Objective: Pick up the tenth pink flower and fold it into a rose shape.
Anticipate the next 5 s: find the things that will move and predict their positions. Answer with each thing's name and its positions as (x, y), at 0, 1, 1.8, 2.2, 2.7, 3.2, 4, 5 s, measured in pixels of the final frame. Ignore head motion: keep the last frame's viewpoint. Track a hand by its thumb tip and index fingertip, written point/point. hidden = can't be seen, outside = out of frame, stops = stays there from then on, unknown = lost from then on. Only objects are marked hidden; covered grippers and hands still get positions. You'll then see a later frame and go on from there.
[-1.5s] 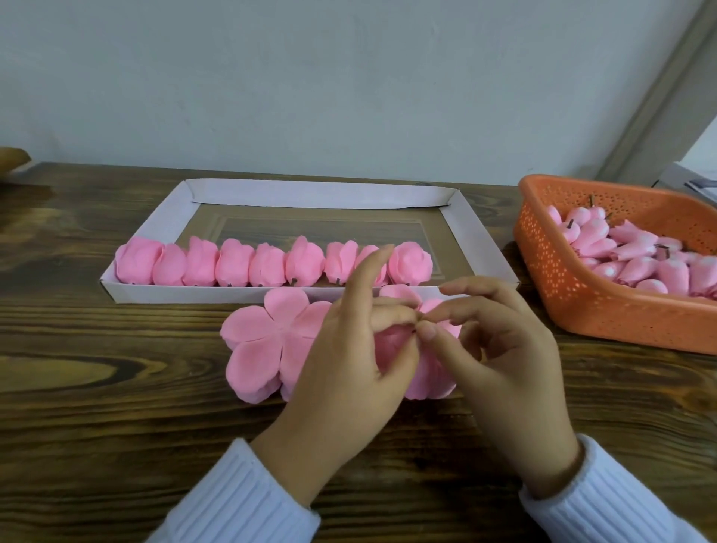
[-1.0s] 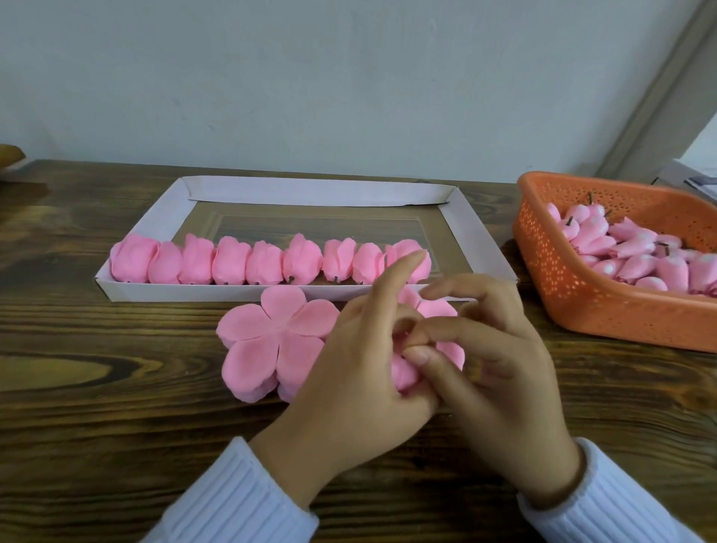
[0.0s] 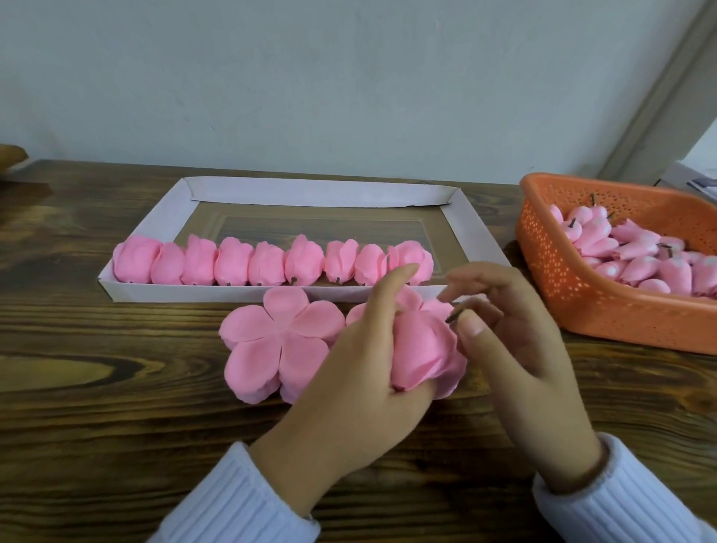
pink soap rose: (421, 349) (385, 324) (400, 332) (399, 332) (370, 316) (393, 324) (389, 325) (393, 339)
left hand: (452, 371)/(426, 259) (453, 341)/(453, 298) (474, 383)/(447, 293) (463, 358)/(458, 319) (445, 339)/(431, 309) (453, 358)/(435, 321) (444, 362)/(441, 336) (451, 368)/(432, 354)
right hand: (458, 315)/(446, 282) (409, 356)/(388, 314) (402, 362)/(368, 329) (422, 336)/(358, 307) (429, 332)/(401, 312) (442, 321)/(421, 300) (435, 330)/(434, 323) (435, 329)/(436, 312)

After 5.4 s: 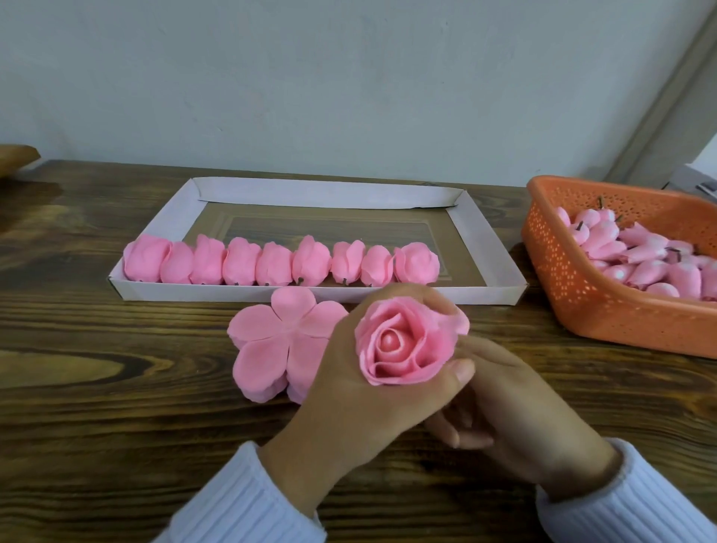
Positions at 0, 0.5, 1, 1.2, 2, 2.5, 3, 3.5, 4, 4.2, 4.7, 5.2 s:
pink soap rose: (403, 340) (400, 337) (423, 360) (426, 357) (416, 364) (398, 340) (413, 353) (418, 346) (421, 355) (415, 352) (401, 353) (389, 337)
left hand: (479, 375)/(459, 322) (471, 367)/(459, 299) (491, 401)/(491, 352) (497, 402)/(494, 340) (470, 392)/(472, 338) (475, 360)/(446, 343) unknown
right hand: (420, 357)/(412, 392) (416, 374)/(415, 389) (415, 358)/(381, 358) (413, 352)/(367, 337) (411, 363)/(377, 326) (465, 326)/(459, 323) (445, 336)/(425, 311) (453, 340)/(449, 333) (467, 337)/(465, 334) (467, 334)/(464, 333) (445, 322)/(430, 332) (405, 373)/(419, 405)

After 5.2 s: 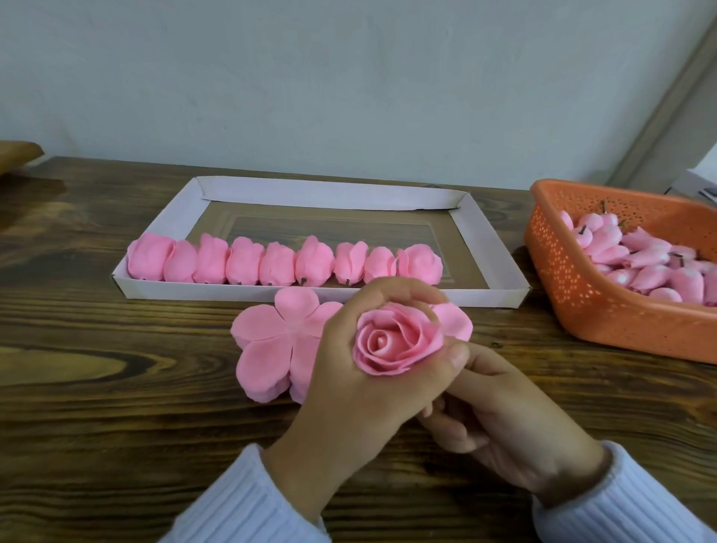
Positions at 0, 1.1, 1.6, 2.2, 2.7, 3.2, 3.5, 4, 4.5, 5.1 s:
pink soap rose: (394, 339) (387, 334) (431, 361) (395, 344) (396, 341) (408, 351) (410, 356) (388, 332) (410, 338) (411, 335)
left hand: (466, 352)/(454, 308) (459, 336)/(454, 325) (476, 425)/(491, 312) (464, 352)/(452, 329) (464, 348)/(441, 346) (486, 373)/(469, 350) (488, 370)/(484, 350) (468, 354)/(434, 337) (486, 381)/(446, 324) (430, 363)/(433, 380)
right hand: (410, 376)/(424, 408) (451, 334)/(426, 321) (460, 338)/(433, 322) (475, 318)/(443, 332) (411, 362)/(409, 393) (424, 366)/(368, 333) (435, 355)/(373, 332) (443, 345)/(431, 330) (444, 349)/(443, 350) (416, 362)/(437, 355)

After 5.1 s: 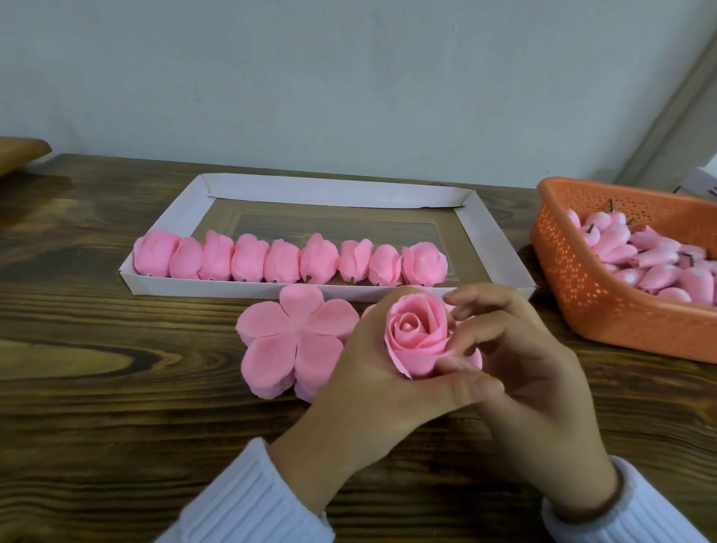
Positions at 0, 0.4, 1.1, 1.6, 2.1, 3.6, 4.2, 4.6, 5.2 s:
pink soap rose: (417, 333) (402, 327) (397, 342) (412, 350) (412, 350) (429, 368) (413, 362) (417, 363) (405, 356)
left hand: (435, 361)/(439, 377) (470, 341)/(451, 330) (479, 361)/(449, 356) (488, 360)/(476, 348) (492, 361)/(457, 346) (511, 391)/(476, 365) (488, 356)/(475, 375) (487, 356)/(494, 353) (471, 340)/(491, 339)
right hand: (421, 360)/(442, 353) (468, 323)/(456, 311) (417, 366)/(421, 386) (421, 361)/(370, 319) (414, 356)/(364, 322) (429, 331)/(385, 327) (430, 348)/(375, 330) (423, 367)/(383, 328) (443, 341)/(378, 319)

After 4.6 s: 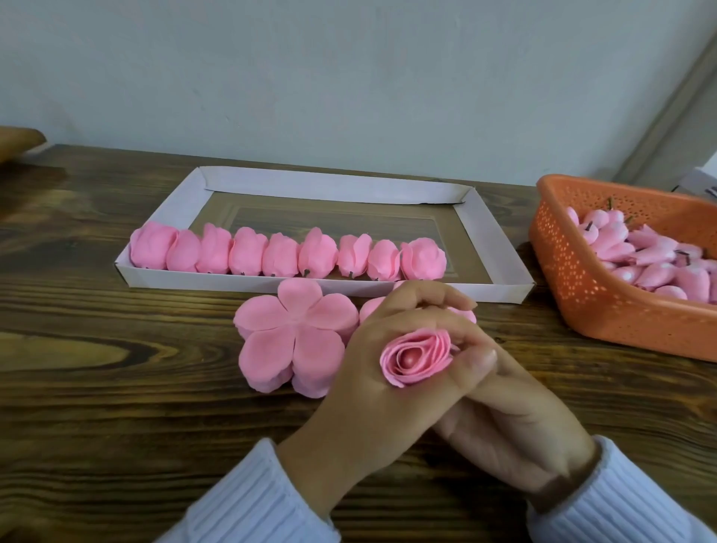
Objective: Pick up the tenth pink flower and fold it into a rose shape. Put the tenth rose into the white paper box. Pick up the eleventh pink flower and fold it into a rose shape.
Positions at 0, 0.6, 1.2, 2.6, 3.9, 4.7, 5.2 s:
pink soap rose: (416, 357) (405, 350) (408, 353) (474, 255) (441, 260) stops
left hand: (486, 351)/(493, 348) (471, 335)/(490, 334) (482, 335)/(500, 315) (373, 294)/(378, 283) (387, 292)/(392, 292) (382, 297)/(388, 283) (380, 300)/(385, 287)
right hand: (422, 361)/(382, 322) (443, 335)/(377, 313) (425, 350)/(373, 333) (470, 252)/(475, 226) (424, 252)/(422, 247) (622, 285)/(610, 287) (611, 279)/(607, 297)

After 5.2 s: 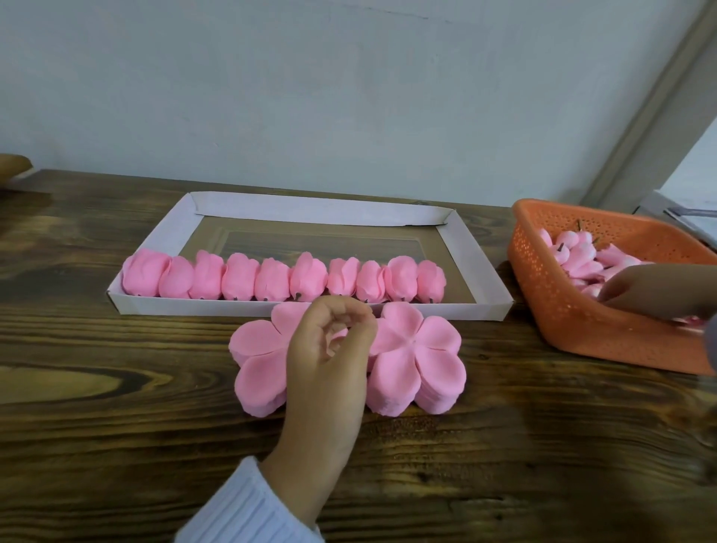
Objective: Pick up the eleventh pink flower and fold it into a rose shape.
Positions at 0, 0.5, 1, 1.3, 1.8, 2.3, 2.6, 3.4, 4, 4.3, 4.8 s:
pink foam bud with stem: hidden hidden (548, 256) (521, 358) (496, 348) (500, 322) (503, 320) (469, 326) (464, 336) (446, 343) (406, 358)
pink five-petal sheet: (411, 344) (411, 344) (411, 344) (411, 344) (411, 344) (411, 344) (410, 345) (406, 345) (438, 336) (465, 336) (440, 371)
left hand: (372, 323)/(376, 311) (374, 322)/(378, 313) (373, 323)/(380, 313) (379, 320)/(382, 314) (385, 344)/(384, 318) (365, 340)/(375, 323) (367, 343)/(378, 337) (379, 301)/(373, 313) (456, 357)/(437, 293) (466, 354)/(461, 271) (455, 350)/(416, 279)
right hand: (584, 295)/(581, 312) (572, 300)/(563, 298) (544, 234)/(506, 248) (495, 324)/(443, 310) (469, 336)/(449, 316) (466, 317)/(473, 303) (470, 314)/(474, 302) (443, 341)/(449, 305) (434, 346)/(444, 317) (449, 336)/(444, 318) (417, 381)/(408, 347)

